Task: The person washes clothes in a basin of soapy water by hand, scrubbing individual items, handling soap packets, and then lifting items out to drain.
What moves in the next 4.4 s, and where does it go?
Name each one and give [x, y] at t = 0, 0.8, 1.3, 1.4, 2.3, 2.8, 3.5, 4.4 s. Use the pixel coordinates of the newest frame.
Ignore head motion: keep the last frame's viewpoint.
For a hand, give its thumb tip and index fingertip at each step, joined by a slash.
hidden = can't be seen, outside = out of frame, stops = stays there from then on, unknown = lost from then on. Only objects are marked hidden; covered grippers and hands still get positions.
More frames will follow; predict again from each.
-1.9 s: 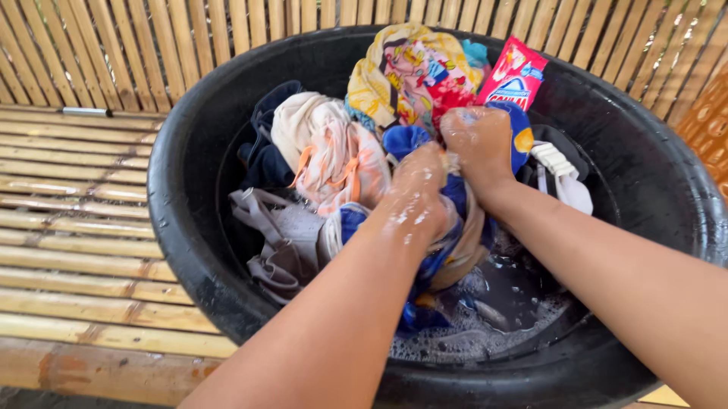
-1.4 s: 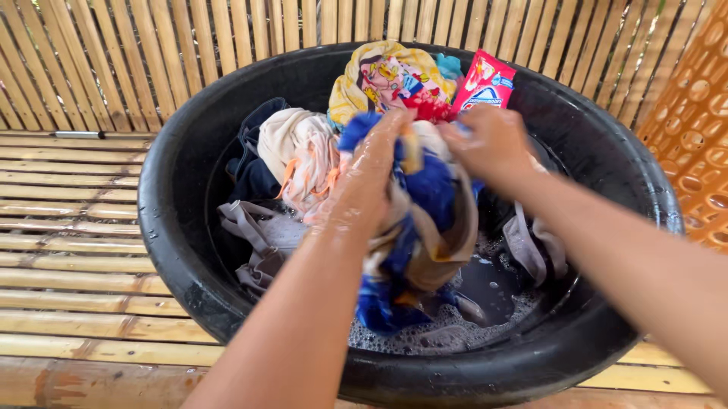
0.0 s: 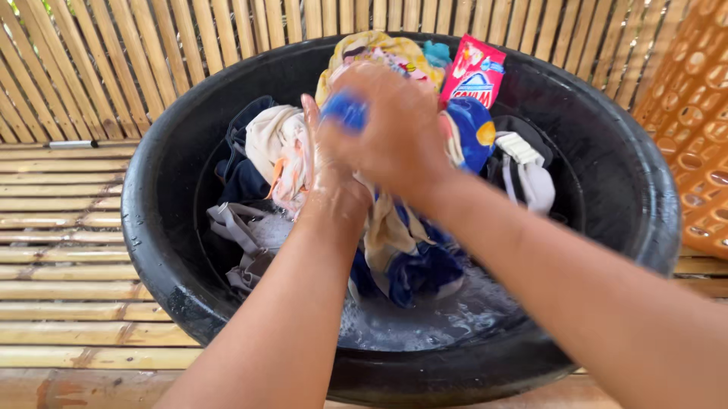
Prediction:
blue and white floral garment: [396, 216] [423, 202] [356, 157] [367, 173] [380, 204] [398, 157] [314, 187] [408, 210]
left hand: [323, 81]/[381, 73] [372, 101]/[404, 101] [278, 69]/[328, 65] [276, 80]/[340, 82] [397, 138]/[408, 151] [380, 62]/[388, 59] [322, 136]/[358, 130] [431, 152]/[425, 222]
right hand: [334, 114]/[353, 87] [427, 49]/[429, 62] [394, 169]/[399, 157] [398, 151]/[388, 139] [439, 115]/[448, 135] [418, 154]/[402, 148] [277, 134]/[300, 140] [446, 173]/[437, 177]

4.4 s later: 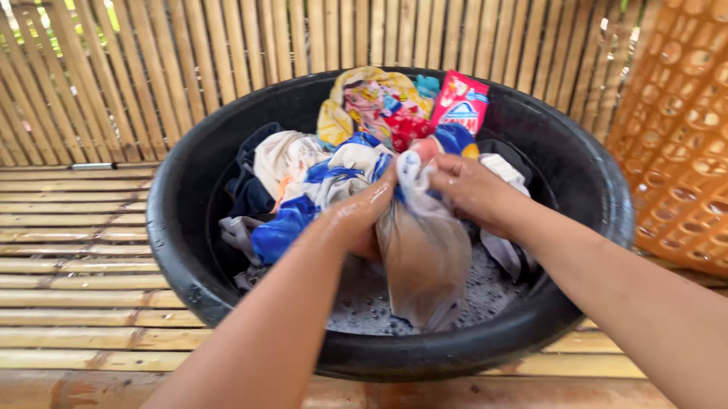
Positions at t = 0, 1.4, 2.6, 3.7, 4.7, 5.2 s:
blue and white floral garment: [392, 216] [376, 216] [357, 208] [396, 222] [389, 206] [389, 230]
left hand: [409, 165]/[408, 226] [333, 152]/[325, 156] [300, 161]/[292, 154] [380, 201]/[380, 184] [251, 124]/[248, 114] [336, 173]/[335, 174]
right hand: [424, 184]/[418, 187] [399, 207]/[424, 212] [440, 142]/[445, 138] [430, 288]/[420, 295] [518, 127]/[526, 115] [449, 179]/[452, 172]

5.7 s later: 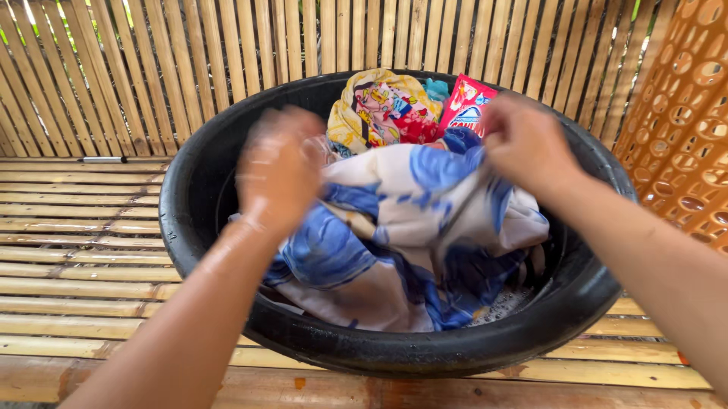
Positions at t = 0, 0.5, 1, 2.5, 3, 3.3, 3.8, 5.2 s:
blue and white floral garment: [398, 233] [395, 231] [409, 218] [412, 288] [435, 301] [426, 277] [400, 202] [420, 284]
left hand: [313, 162]/[308, 161] [386, 245]/[380, 193] [404, 216]/[389, 221] [416, 286]/[418, 238] [397, 307]/[401, 278] [400, 255]/[401, 233] [309, 112]/[358, 114] [408, 301]/[410, 283]
right hand: [492, 140]/[483, 136] [431, 190]/[436, 180] [453, 138]/[448, 149] [443, 265]/[427, 251] [428, 268]/[423, 266] [429, 253]/[417, 249] [386, 106]/[383, 101] [446, 291]/[448, 283]

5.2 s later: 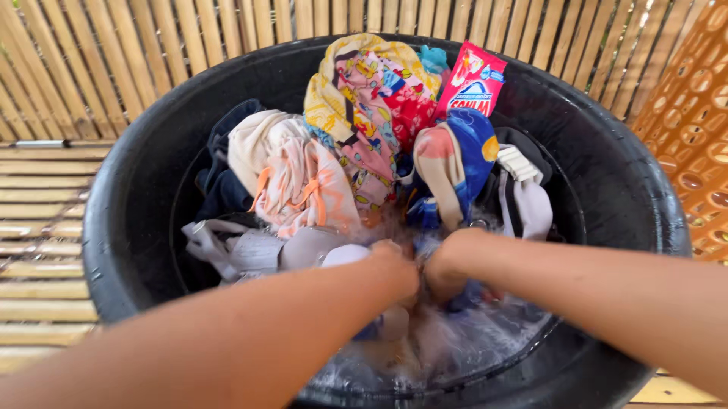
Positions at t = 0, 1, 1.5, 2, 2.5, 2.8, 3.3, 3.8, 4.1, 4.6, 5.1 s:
blue and white floral garment: [415, 290] [389, 191] [406, 260] [410, 261] [429, 237] [372, 184] [377, 179] [427, 190] [389, 202] [329, 188] [339, 167]
left hand: [402, 309]/[404, 287] [262, 69]/[330, 81] [347, 138]/[380, 134] [379, 138]/[370, 136] [445, 197]/[429, 194] [296, 36]/[313, 33] [291, 161]/[325, 135] [454, 179]/[432, 183] [408, 144]/[417, 147] [225, 89]/[296, 90] [221, 112]/[304, 93]
right hand: [446, 300]/[447, 288] [409, 123]/[392, 121] [356, 160]/[366, 145] [393, 175]/[392, 160] [424, 130]/[420, 106] [423, 208]/[440, 162] [269, 177]/[302, 140] [433, 46]/[437, 59] [375, 73]/[368, 71] [372, 203]/[377, 155] [434, 139]/[425, 143]

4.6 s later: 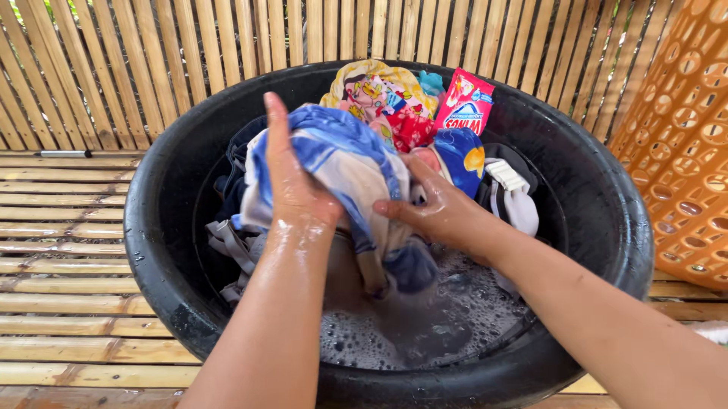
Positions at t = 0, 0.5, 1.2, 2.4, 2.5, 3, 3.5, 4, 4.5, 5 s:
blue and white floral garment: [347, 187] [355, 170] [340, 198] [357, 165] [347, 173] [350, 188] [425, 292] [418, 303] [418, 200] [401, 228]
left hand: [263, 97]/[322, 100] [256, 117]/[328, 103] [345, 146]/[377, 137] [276, 87]/[318, 72] [255, 106]/[293, 86] [358, 133]/[388, 130] [450, 298]/[436, 279] [394, 287]/[382, 270] [357, 138]/[384, 156] [291, 128]/[337, 98]
right hand: [385, 202]/[390, 161] [442, 148]/[434, 151] [341, 138]/[349, 149] [405, 188]/[407, 178] [395, 141]/[389, 145] [342, 117]/[359, 137] [378, 239]/[363, 191] [433, 281]/[423, 273] [391, 85]/[398, 56] [270, 208]/[287, 166]

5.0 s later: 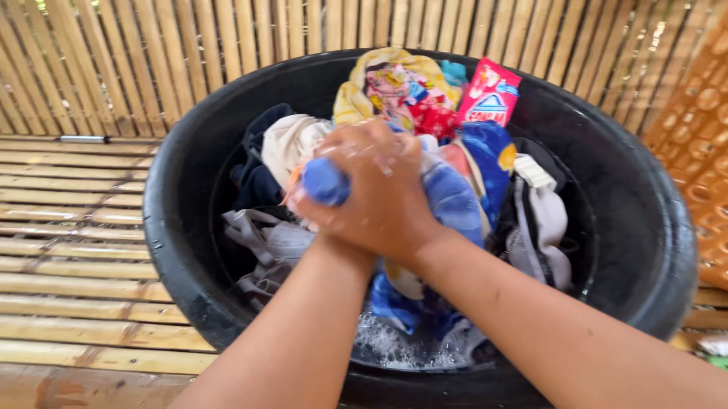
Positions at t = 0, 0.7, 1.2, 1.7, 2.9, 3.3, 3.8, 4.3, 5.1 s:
blue and white floral garment: [427, 227] [448, 237] [465, 289] [449, 233] [442, 245] [387, 185] [379, 200] [398, 221] [427, 244]
left hand: [316, 121]/[364, 91] [409, 131]/[415, 143] [440, 294]/[418, 277] [416, 124]/[430, 145] [485, 224]/[474, 210] [365, 91]/[378, 96] [340, 112]/[377, 115] [394, 129]/[424, 133] [422, 288]/[403, 265]
right hand: [297, 203]/[316, 160] [463, 160]/[472, 155] [464, 297]/[438, 266] [478, 188]/[457, 170] [405, 109]/[412, 81] [413, 182]/[411, 175] [300, 156]/[324, 109] [378, 123]/[386, 132] [458, 276]/[453, 254]

